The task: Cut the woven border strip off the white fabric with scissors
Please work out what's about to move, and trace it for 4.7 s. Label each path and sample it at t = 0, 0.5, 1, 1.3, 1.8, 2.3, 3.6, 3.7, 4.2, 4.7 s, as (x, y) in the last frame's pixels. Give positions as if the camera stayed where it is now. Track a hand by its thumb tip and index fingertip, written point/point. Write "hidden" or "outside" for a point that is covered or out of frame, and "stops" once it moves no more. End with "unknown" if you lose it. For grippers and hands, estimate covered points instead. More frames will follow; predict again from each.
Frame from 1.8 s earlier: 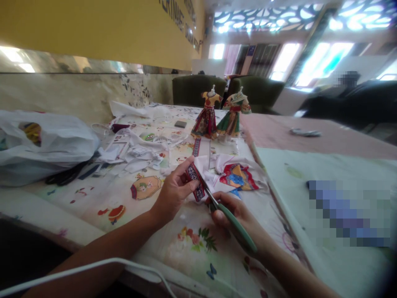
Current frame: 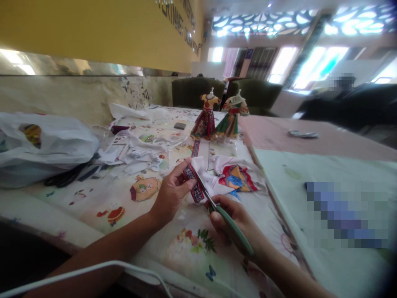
green-handled scissors: (220, 210) (219, 208) (220, 209) (220, 209) (219, 210) (220, 209) (230, 208) (233, 204) (244, 186) (255, 192)
white fabric with woven border and colorful print: (213, 174) (212, 175) (213, 174) (212, 175) (212, 174) (212, 174) (212, 177) (213, 177) (217, 182) (218, 180)
left hand: (197, 179)/(192, 159) (199, 181)/(192, 159) (199, 182)/(192, 160) (199, 181)/(192, 160) (198, 180)/(192, 159) (198, 182)/(193, 160) (195, 176)/(186, 155) (194, 174)/(185, 154) (200, 183)/(196, 159) (203, 188)/(209, 170)
right hand: (207, 211)/(207, 211) (210, 215)/(206, 208) (210, 212)/(207, 208) (208, 213)/(207, 211) (207, 212)/(207, 209) (207, 212)/(207, 209) (221, 228)/(216, 205) (221, 217)/(218, 197) (241, 188)/(238, 182) (213, 230)/(223, 231)

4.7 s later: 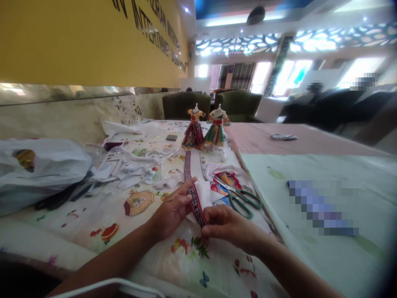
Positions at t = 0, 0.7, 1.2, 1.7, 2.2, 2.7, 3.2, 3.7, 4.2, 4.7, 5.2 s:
green-handled scissors: (236, 195) (236, 195) (236, 195) (236, 195) (233, 193) (233, 193) (238, 192) (233, 201) (240, 192) (227, 188) (228, 199)
white fabric with woven border and colorful print: (204, 187) (203, 193) (203, 191) (204, 189) (203, 191) (204, 192) (206, 189) (206, 187) (207, 178) (207, 175) (207, 173)
left hand: (191, 196)/(196, 178) (193, 199)/(197, 190) (189, 192)/(184, 183) (200, 213)/(204, 202) (194, 210)/(196, 190) (191, 200)/(188, 180) (193, 202)/(190, 185) (185, 190)/(184, 185) (180, 184)/(177, 180) (176, 181)/(176, 175) (185, 186)/(178, 173)
right hand: (199, 234)/(211, 235) (199, 269)/(209, 265) (199, 263)/(208, 260) (200, 264)/(205, 263) (236, 193)/(235, 186) (240, 199)/(235, 192) (240, 193)/(241, 189) (234, 200)/(230, 195) (245, 192)/(242, 189) (228, 192)/(218, 195) (216, 208)/(219, 202)

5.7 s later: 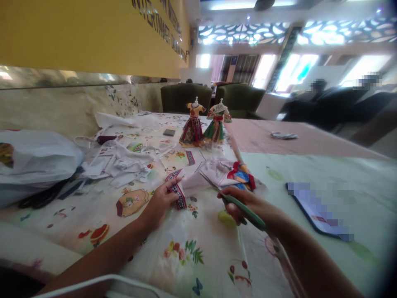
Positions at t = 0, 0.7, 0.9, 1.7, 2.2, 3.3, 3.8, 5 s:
green-handled scissors: (228, 198) (219, 208) (231, 206) (216, 206) (210, 214) (199, 216) (197, 217) (197, 219)
white fabric with woven border and colorful print: (205, 174) (204, 174) (204, 175) (203, 177) (201, 176) (199, 180) stops
left hand: (182, 195)/(181, 179) (179, 192)/(179, 173) (180, 194)/(179, 172) (181, 189)/(176, 171) (179, 187)/(172, 166) (186, 197)/(176, 171) stops
right hand: (221, 207)/(219, 202) (216, 216)/(208, 214) (222, 217)/(224, 208) (213, 216)/(206, 217) (209, 224)/(201, 223) (193, 225)/(189, 220) stops

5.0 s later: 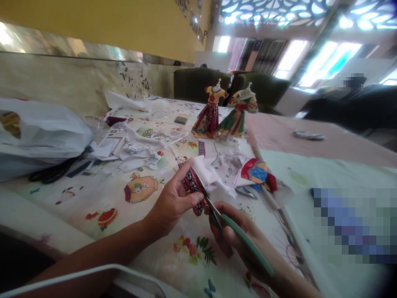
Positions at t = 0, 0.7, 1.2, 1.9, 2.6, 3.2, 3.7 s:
left hand: (205, 193)/(191, 159) (200, 186)/(193, 159) (204, 191)/(194, 159) (204, 191)/(193, 159) (200, 185)/(192, 159) (203, 190)/(194, 161) (203, 189)/(193, 161)
right hand: (222, 229)/(205, 219) (218, 228)/(204, 216) (221, 231)/(206, 215) (219, 226)/(203, 217) (215, 228)/(205, 216) (217, 228)/(206, 219) (213, 224)/(202, 216)

